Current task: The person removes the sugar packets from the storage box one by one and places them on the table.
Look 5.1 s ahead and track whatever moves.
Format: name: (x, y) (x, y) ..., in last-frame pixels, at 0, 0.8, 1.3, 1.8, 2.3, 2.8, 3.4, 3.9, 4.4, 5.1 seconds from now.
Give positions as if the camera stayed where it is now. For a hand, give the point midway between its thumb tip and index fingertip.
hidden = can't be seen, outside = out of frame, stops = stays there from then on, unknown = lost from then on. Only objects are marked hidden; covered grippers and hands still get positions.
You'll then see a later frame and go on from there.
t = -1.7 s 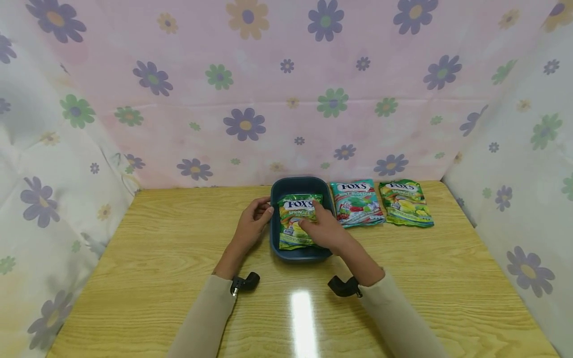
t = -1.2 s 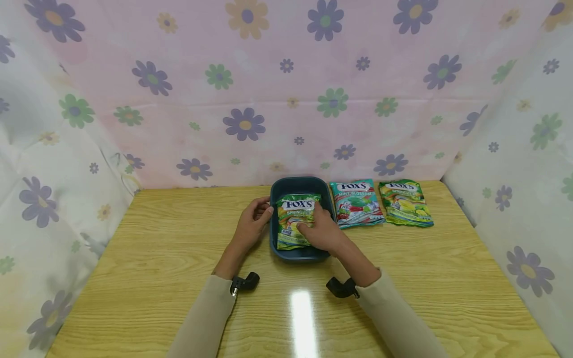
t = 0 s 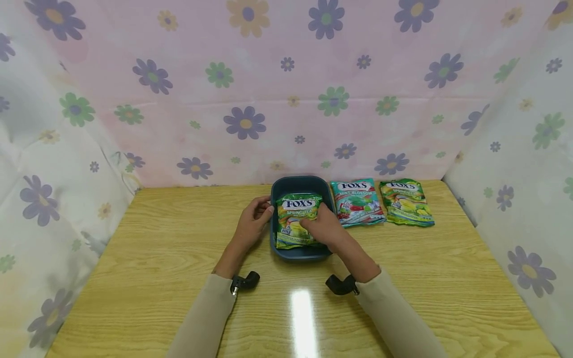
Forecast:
green Fox's candy packet: (299, 221) (299, 219) (299, 219) (300, 218) (300, 213) (304, 209) (309, 211) (315, 211) (315, 211) (323, 220)
right hand: (307, 210) (309, 209) (306, 208) (305, 208) (308, 204) (315, 202) (321, 204) (329, 204) (329, 204) (338, 212)

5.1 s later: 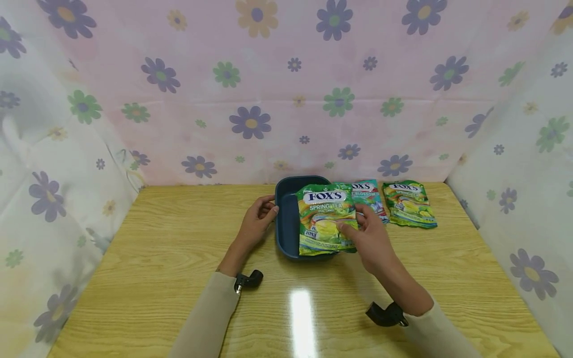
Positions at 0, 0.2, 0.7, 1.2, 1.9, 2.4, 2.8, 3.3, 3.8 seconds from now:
green Fox's candy packet: (327, 220) (331, 222) (343, 229) (357, 234) (366, 236) (368, 240) (370, 242) (373, 251) (372, 258)
right hand: (342, 213) (346, 215) (358, 221) (372, 227) (379, 228) (378, 229) (380, 230) (379, 241) (374, 246)

